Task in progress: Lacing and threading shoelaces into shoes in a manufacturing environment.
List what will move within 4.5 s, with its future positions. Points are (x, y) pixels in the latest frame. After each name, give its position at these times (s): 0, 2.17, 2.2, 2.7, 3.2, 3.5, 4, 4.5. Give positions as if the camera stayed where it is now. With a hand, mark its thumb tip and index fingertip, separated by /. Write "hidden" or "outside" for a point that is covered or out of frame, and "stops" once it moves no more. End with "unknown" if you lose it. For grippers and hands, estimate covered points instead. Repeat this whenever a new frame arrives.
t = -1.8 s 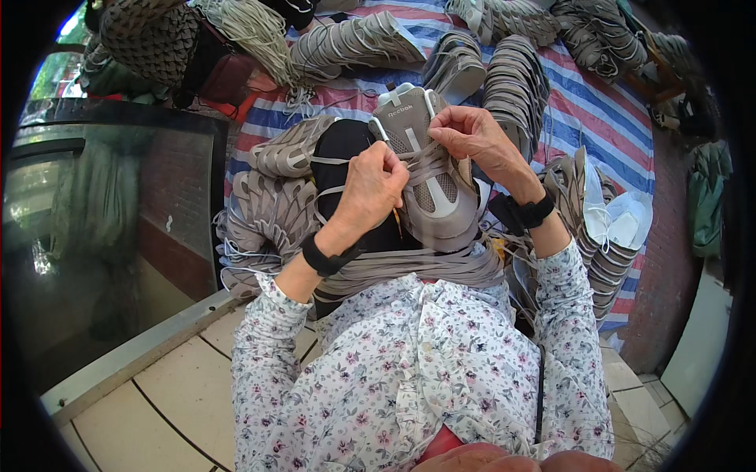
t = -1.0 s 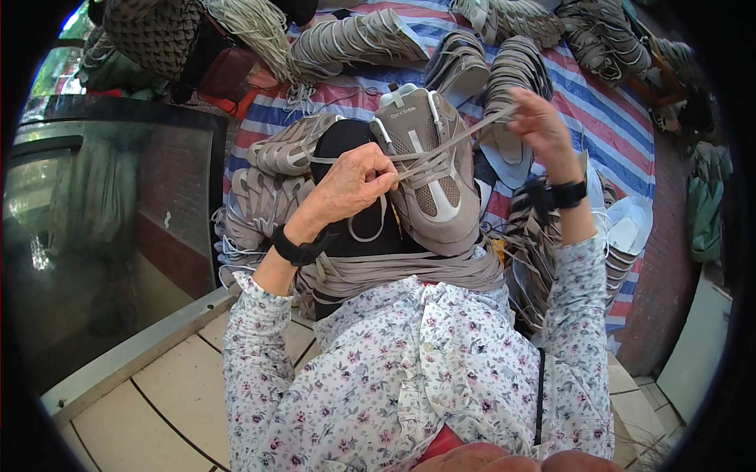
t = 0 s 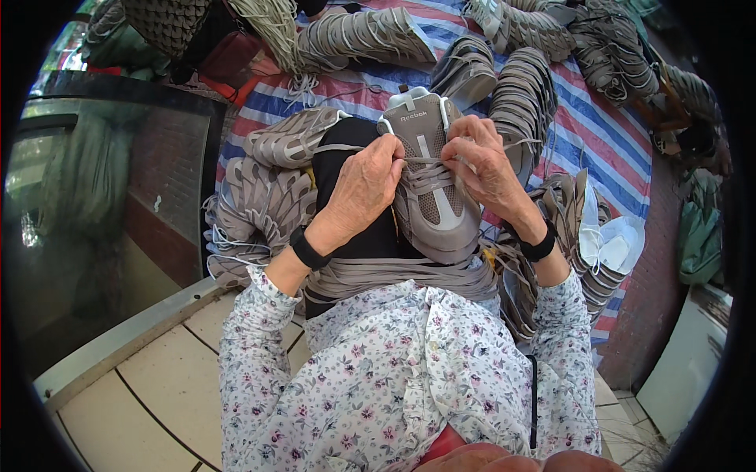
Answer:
left hand: (401, 162)/(397, 154) (114, 204)/(112, 185) (140, 177)/(140, 156) (395, 166)/(395, 173) (395, 167)/(391, 175) (398, 163)/(389, 169) stops
right hand: (450, 166)/(449, 155) (692, 226)/(691, 219) (695, 235)/(695, 229) (652, 230)/(651, 223) (487, 153)/(482, 148) (465, 150)/(460, 148) (468, 150)/(463, 149) (460, 147)/(455, 140)

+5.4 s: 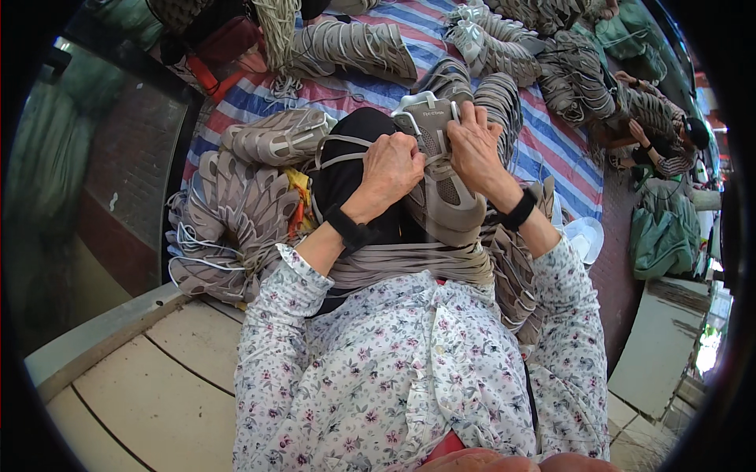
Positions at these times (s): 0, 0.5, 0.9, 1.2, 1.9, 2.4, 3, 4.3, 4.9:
grey mesh sneaker upper: (441, 172) (439, 175) (435, 176) (431, 174) (439, 175) (433, 175) (433, 177) (421, 179) (424, 179)
flat grey shoelace: (435, 166) (428, 169) (418, 169) (406, 164) (446, 165) (412, 155) (410, 158) (424, 164) (420, 161)
left hand: (419, 153)/(409, 155) (410, 160)/(403, 170) (405, 156)/(396, 158) (392, 155)/(390, 163) (459, 153)/(451, 160) (276, 113)/(283, 108) (218, 138)/(224, 132) (415, 173)/(405, 173) (393, 151)/(392, 135)
right hand: (455, 141)/(450, 133) (424, 146)/(424, 147) (419, 159)/(413, 156) (413, 170)/(409, 155) (468, 135)/(475, 130) (458, 162)/(460, 153) (457, 152)/(457, 149) (442, 166)/(444, 159) (441, 156)/(441, 145)

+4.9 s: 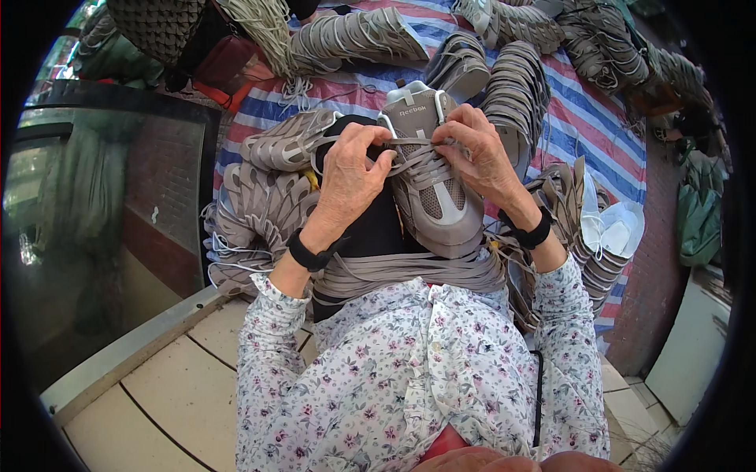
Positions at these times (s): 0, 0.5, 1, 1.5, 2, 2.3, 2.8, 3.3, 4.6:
left hand: (389, 150)/(387, 134) (390, 155)/(384, 147) (362, 147)/(358, 148) (235, 150)/(235, 149) (405, 165)/(409, 154) (392, 148)/(399, 131) (390, 144)/(386, 139) (353, 168)/(351, 180) (99, 252)/(91, 226)
right hand: (443, 149)/(441, 139) (446, 154)/(447, 146) (458, 130)/(460, 129) (571, 82)/(574, 82) (628, 118)/(631, 121) (632, 103)/(635, 106) (444, 150)/(439, 140) (457, 132)/(459, 131) (674, 199)/(672, 192)

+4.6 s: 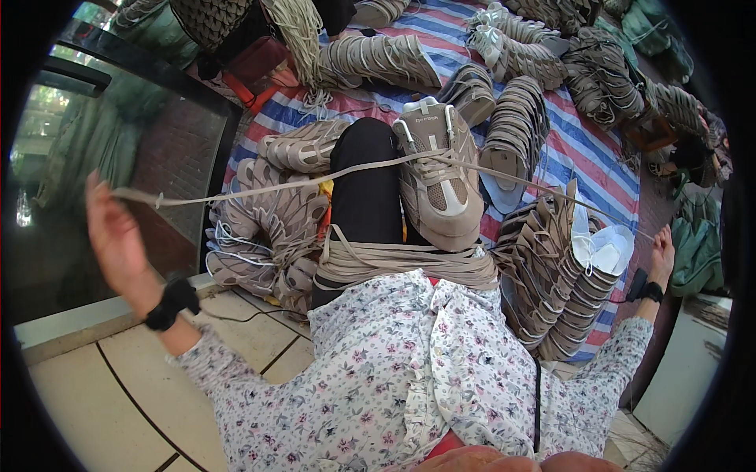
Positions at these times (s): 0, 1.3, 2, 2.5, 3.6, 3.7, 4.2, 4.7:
grey mesh sneaker upper: (439, 175) (443, 181) (443, 179) (445, 182) (441, 186) (439, 186) (431, 187) (431, 188)
flat grey shoelace: (431, 160) (439, 167) (439, 168) (439, 170) (434, 176) (432, 175) (421, 177) (422, 177)
left hand: (97, 203)/(95, 176) (405, 163)/(398, 169) (405, 150)/(404, 147) (408, 156)/(413, 145) (412, 165)/(399, 158) (411, 163)/(398, 156) (395, 167)/(387, 161) (400, 157)/(390, 155)
right hand: (667, 228)/(665, 222) (488, 152)/(482, 148) (461, 143)/(460, 135) (460, 144)/(457, 138) (443, 139)/(447, 141) (442, 139)/(445, 141) (432, 144)/(435, 146) (429, 145)/(433, 146)

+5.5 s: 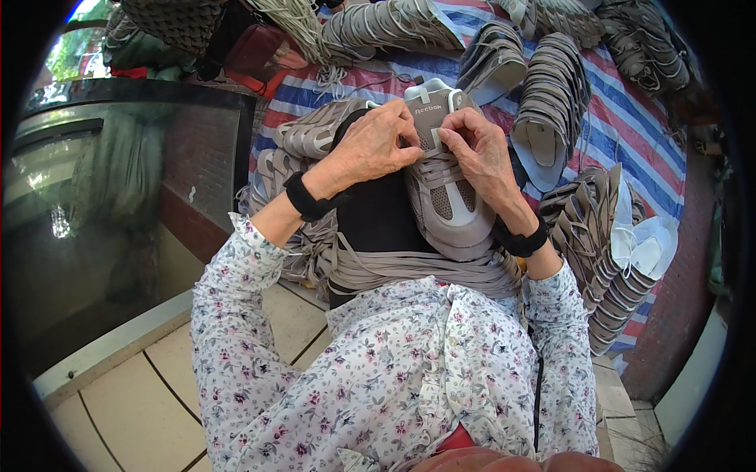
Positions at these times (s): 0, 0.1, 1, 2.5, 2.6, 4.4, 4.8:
flat grey shoelace: (437, 164) (436, 162) (436, 147) (413, 131) (413, 130) (419, 115) (418, 110)
left hand: (415, 151)/(409, 142) (417, 151)/(410, 142) (431, 72)/(443, 85) (121, 19)/(132, 11) (132, 9)/(146, 1) unknown
right hand: (442, 133)/(445, 134) (442, 131)/(445, 134) (459, 92)/(459, 95) (459, 145)/(457, 138) (461, 144)/(459, 138) (451, 110)/(447, 96) (403, 92)/(414, 114)

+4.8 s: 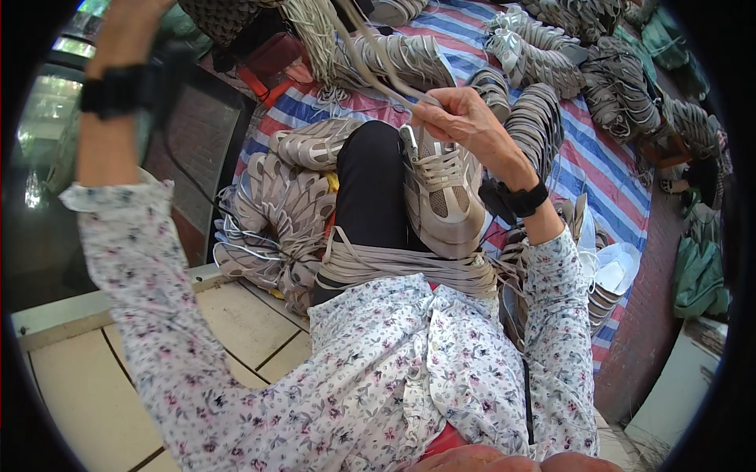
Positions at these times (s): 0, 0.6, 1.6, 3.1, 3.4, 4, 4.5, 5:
flat grey shoelace: (425, 124) (440, 139) (445, 132) (439, 163) (437, 163) (435, 158) (440, 155) (442, 152)
right hand: (416, 105)/(420, 127) (465, 75)/(460, 87) (515, 59)/(517, 66) (467, 156)/(465, 157) (468, 157)/(464, 155) (459, 137)/(462, 133) (459, 153)/(460, 142) (458, 149)/(455, 147)

